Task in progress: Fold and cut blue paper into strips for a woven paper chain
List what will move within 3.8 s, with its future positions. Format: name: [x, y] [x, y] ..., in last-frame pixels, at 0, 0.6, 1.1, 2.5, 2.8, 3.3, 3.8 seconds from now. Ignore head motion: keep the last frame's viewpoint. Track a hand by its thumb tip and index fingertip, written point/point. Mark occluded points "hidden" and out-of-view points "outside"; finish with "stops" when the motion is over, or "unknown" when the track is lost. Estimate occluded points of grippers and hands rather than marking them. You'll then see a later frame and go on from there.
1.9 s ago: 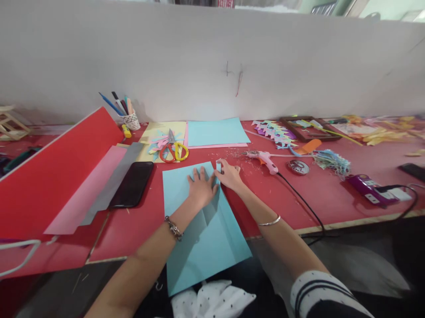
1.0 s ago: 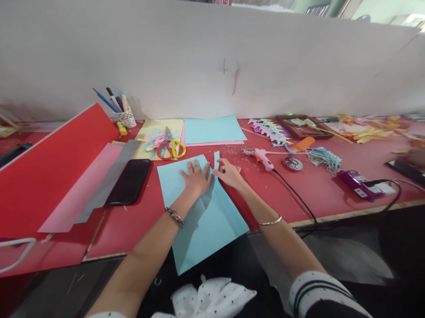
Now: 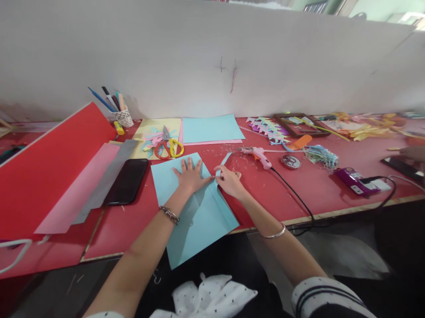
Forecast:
right hand: [218, 177]/[213, 171] [219, 177]/[212, 173] [212, 173]/[212, 165] [216, 182]/[213, 178] [216, 181]/[212, 175] [220, 180]/[216, 173] [221, 182]/[224, 170]

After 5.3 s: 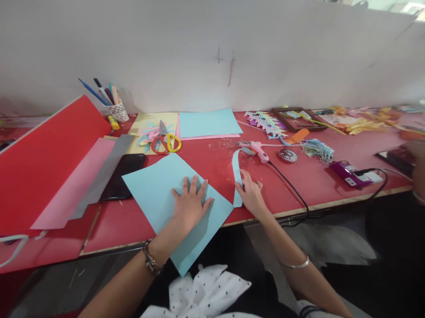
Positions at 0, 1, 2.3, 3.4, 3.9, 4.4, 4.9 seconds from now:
light blue paper sheet: [178, 208] [197, 197] [204, 181] [198, 176] [200, 178] [198, 177] [197, 177]
light blue paper strip: [237, 171] [225, 149] [134, 176] [139, 178] stops
left hand: [209, 198]/[206, 180] [230, 205]/[228, 181] [150, 151]/[146, 159] [202, 218]/[201, 201] [179, 204]/[185, 206] [188, 201]/[183, 210] [188, 198]/[177, 210]
right hand: [238, 183]/[236, 172] [224, 149]/[220, 135] [209, 182]/[197, 178] [208, 202]/[203, 191] [202, 202]/[202, 206] [198, 198]/[202, 205] [197, 197]/[204, 203]

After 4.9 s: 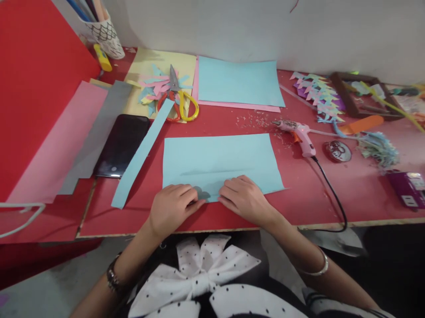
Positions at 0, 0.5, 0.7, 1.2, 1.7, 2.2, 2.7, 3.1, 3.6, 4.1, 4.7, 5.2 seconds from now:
left hand: [207, 198]/[190, 206] [197, 200]/[186, 206] [196, 203]/[185, 205] [192, 200]/[195, 195] [189, 199]/[191, 195] [188, 198]/[191, 193] [185, 195]/[187, 187] [184, 207]/[187, 202] [194, 205]/[192, 207] [190, 201]/[180, 208] [191, 199]/[177, 207] [188, 199]/[173, 208]
right hand: [218, 195]/[223, 200] [218, 195]/[222, 199] [218, 197]/[222, 200] [225, 196]/[223, 200] [226, 192]/[226, 197] [228, 196]/[221, 196] [223, 186]/[224, 190] [228, 197]/[224, 199] [216, 200]/[214, 205] [209, 196]/[215, 200] [207, 195]/[213, 198] [210, 192]/[215, 196]

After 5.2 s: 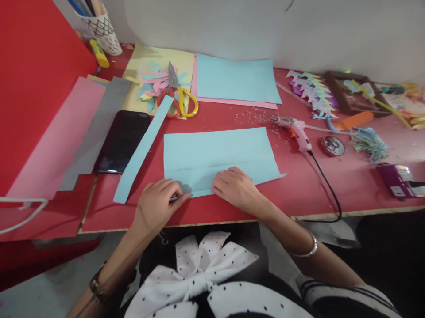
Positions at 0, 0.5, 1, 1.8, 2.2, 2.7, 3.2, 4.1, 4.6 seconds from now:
light blue paper sheet: [219, 162] [219, 161] [220, 160] [221, 162] [221, 163] [222, 162] [220, 163] [225, 165] [226, 167]
left hand: [191, 192]/[176, 201] [175, 193]/[162, 205] [200, 208]/[208, 197] [213, 217]/[215, 195] [217, 215]/[214, 194] [231, 214]/[221, 192] unknown
right hand: [212, 185]/[217, 190] [212, 186]/[216, 190] [212, 187]/[216, 190] [254, 181]/[258, 187] [269, 179]/[272, 185] [276, 178]/[278, 184] [283, 178]/[284, 184] [277, 205]/[274, 183] [273, 202]/[268, 185]

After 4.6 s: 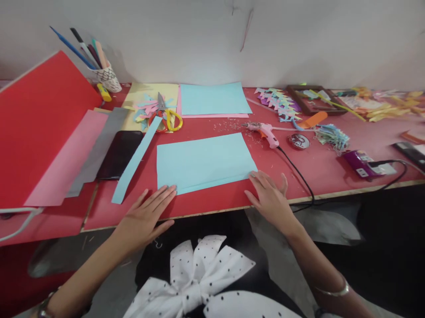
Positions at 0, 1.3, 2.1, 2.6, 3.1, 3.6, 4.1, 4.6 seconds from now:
left hand: [173, 219]/[176, 191] [172, 181]/[168, 188] [230, 195]/[232, 177] [224, 191]/[223, 175] [205, 180]/[205, 181] [186, 180]/[181, 186] [163, 184]/[156, 192] [152, 187]/[154, 187]
right hand: [247, 189]/[243, 176] [239, 171]/[242, 176] [247, 171]/[249, 174] [227, 176]/[226, 177] [222, 179]/[225, 180] [240, 173]/[243, 178] [248, 171]/[250, 176] [248, 171]/[250, 176]

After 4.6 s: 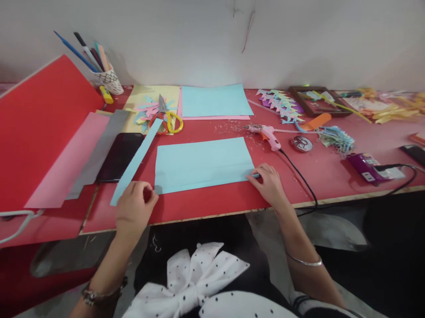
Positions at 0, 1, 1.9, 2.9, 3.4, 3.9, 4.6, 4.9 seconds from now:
left hand: [150, 190]/[153, 191] [208, 209]/[208, 186] [201, 196]/[206, 185] [163, 185]/[168, 183] [150, 188]/[160, 182] [174, 191]/[173, 198] [178, 189]/[173, 199] [179, 189]/[174, 199]
right hand: [248, 174]/[250, 180] [227, 176]/[225, 177] [223, 188]/[221, 184] [214, 183]/[212, 185] [205, 189]/[201, 190] [184, 192]/[184, 194] [213, 181]/[215, 187] [237, 176]/[237, 183]

